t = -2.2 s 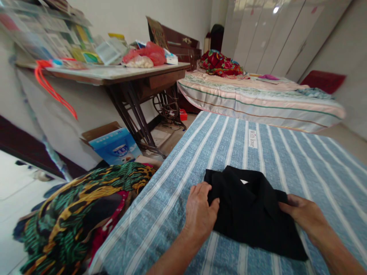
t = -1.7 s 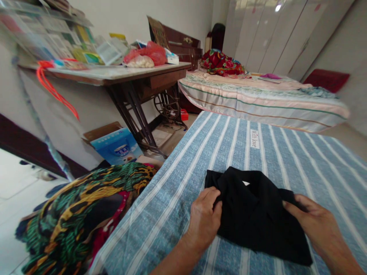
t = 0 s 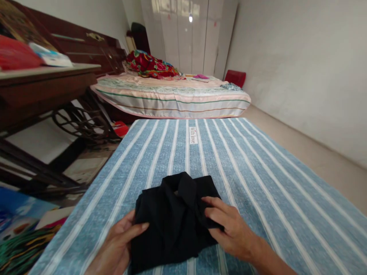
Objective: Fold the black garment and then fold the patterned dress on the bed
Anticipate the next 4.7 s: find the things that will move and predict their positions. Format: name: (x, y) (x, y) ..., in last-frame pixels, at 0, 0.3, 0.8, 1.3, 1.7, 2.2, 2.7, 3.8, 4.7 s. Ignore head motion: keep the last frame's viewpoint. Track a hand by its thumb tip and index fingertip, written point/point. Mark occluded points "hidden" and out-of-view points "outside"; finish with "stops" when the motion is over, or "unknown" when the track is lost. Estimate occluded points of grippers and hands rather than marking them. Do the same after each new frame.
black collared shirt: (175, 218) (184, 218) (187, 230) (186, 223) (188, 221) (187, 219) (188, 216) (186, 221) (183, 217)
left hand: (152, 222)/(153, 205) (158, 220)/(156, 202) (156, 237)/(157, 221) (153, 218)/(155, 211) (158, 209)/(159, 202) (151, 204)/(154, 192) (149, 196)/(151, 188) (150, 220)/(155, 213) (188, 229)/(191, 221)
right hand: (214, 227)/(201, 222) (215, 196)/(215, 182) (221, 215)/(220, 194) (215, 202)/(211, 182) (214, 194)/(211, 187) (210, 193)/(207, 182) (212, 184)/(212, 175) (198, 207)/(192, 212) (185, 199)/(189, 204)

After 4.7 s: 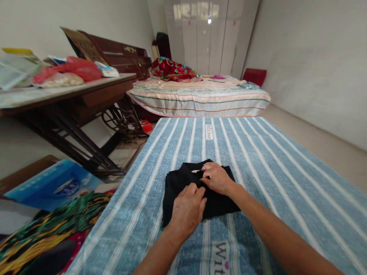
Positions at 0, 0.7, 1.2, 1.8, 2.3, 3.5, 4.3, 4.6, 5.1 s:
left hand: (203, 199)/(205, 195) (204, 202)/(209, 195) (203, 202)/(208, 196) (204, 205)/(209, 198) (205, 207)/(210, 199) (205, 205)/(210, 200) (174, 183)/(177, 178) (172, 178)/(175, 174) (174, 180)/(174, 177)
right hand: (201, 179)/(204, 184) (214, 183)/(210, 180) (212, 187)/(208, 190) (201, 172)/(198, 163) (202, 168)/(201, 168) (193, 166)/(195, 164) (198, 188)/(195, 187) stops

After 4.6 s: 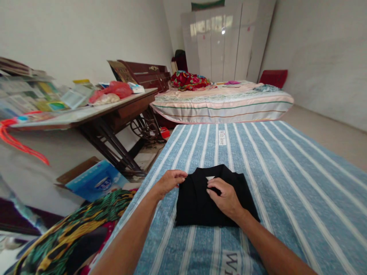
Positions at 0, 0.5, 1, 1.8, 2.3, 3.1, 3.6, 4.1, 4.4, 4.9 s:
left hand: (186, 180)/(189, 176) (187, 182)/(187, 179) (189, 183)/(182, 182) (189, 182)/(186, 176) (191, 180)/(187, 176) (190, 181)/(186, 177) (188, 181)/(186, 177) (189, 179)/(184, 176) (188, 179)/(183, 182) (190, 182)/(183, 185)
right hand: (210, 190)/(207, 189) (211, 190)/(207, 189) (211, 190)/(208, 190) (211, 190)/(207, 190) (212, 185)/(209, 186) (239, 176)/(246, 182) (239, 175)/(245, 183) (239, 174)/(246, 181) (239, 174)/(245, 180) (237, 174)/(243, 184)

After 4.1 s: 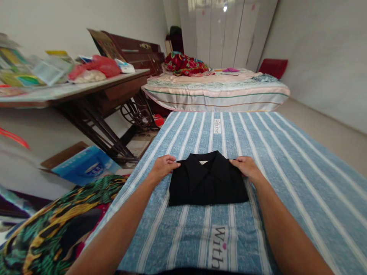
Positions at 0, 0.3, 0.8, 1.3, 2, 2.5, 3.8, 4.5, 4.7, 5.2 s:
black collared shirt: (207, 180) (206, 180) (207, 180) (207, 182) (207, 180) (206, 182) (208, 183) (200, 191) (199, 191) (191, 190)
left hand: (181, 164)/(176, 162) (180, 165)/(175, 168) (182, 168)/(175, 170) (182, 173)/(174, 175) (182, 171)/(172, 177) (175, 207)/(174, 199) (173, 202)/(173, 201) (174, 210)/(172, 210) (173, 210)/(172, 210) (172, 212)/(171, 215)
right hand: (230, 161)/(235, 167) (230, 161)/(235, 167) (228, 161)/(233, 170) (232, 170)/(238, 180) (230, 171)/(238, 178) (231, 172)/(240, 179) (236, 171)/(242, 178) (177, 174)/(170, 182) (178, 180)/(174, 184) (179, 178)/(177, 181)

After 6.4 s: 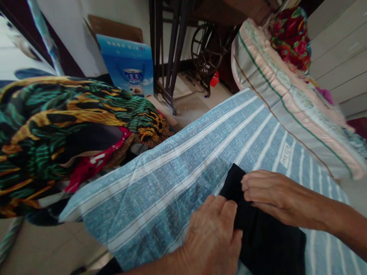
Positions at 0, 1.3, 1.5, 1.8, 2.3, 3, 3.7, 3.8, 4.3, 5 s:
black collared shirt: (261, 232) (268, 225) (268, 225) (268, 225) (268, 226) (267, 224) (267, 224) (267, 225) (268, 227) (270, 227)
left hand: (236, 235)/(237, 216) (245, 214)/(243, 224) (243, 212)/(241, 222) (242, 212)/(240, 221) (242, 210)/(237, 215) (240, 210)/(237, 214) (241, 211)/(237, 214) (242, 214)/(237, 215) (240, 216)/(235, 218) (241, 216)/(235, 217)
right hand: (252, 204)/(247, 212) (255, 182)/(245, 182) (252, 183)/(240, 180) (254, 187)/(240, 178) (252, 183)/(242, 173) (250, 182)/(238, 175) (247, 182)/(244, 187) (247, 182)/(244, 187) (248, 178)/(242, 183) (249, 186)/(240, 187)

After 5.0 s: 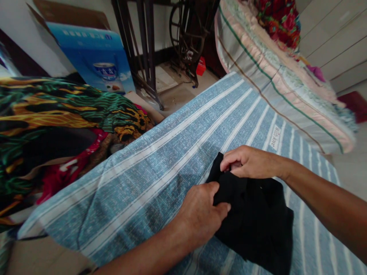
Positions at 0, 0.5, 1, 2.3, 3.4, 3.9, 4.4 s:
black collared shirt: (252, 215) (253, 214) (255, 215) (261, 220) (259, 217) (250, 209) (259, 218)
left hand: (225, 206)/(218, 208) (225, 215)/(217, 214) (226, 215)/(214, 215) (222, 191)/(214, 188) (232, 175)/(233, 166) (227, 171)/(225, 160) (230, 181)/(231, 172)
right hand: (232, 176)/(223, 177) (232, 169)/(228, 175) (232, 165)/(226, 172) (231, 157)/(233, 159) (296, 240)/(291, 226) (271, 236)/(275, 216) (264, 180)/(254, 176)

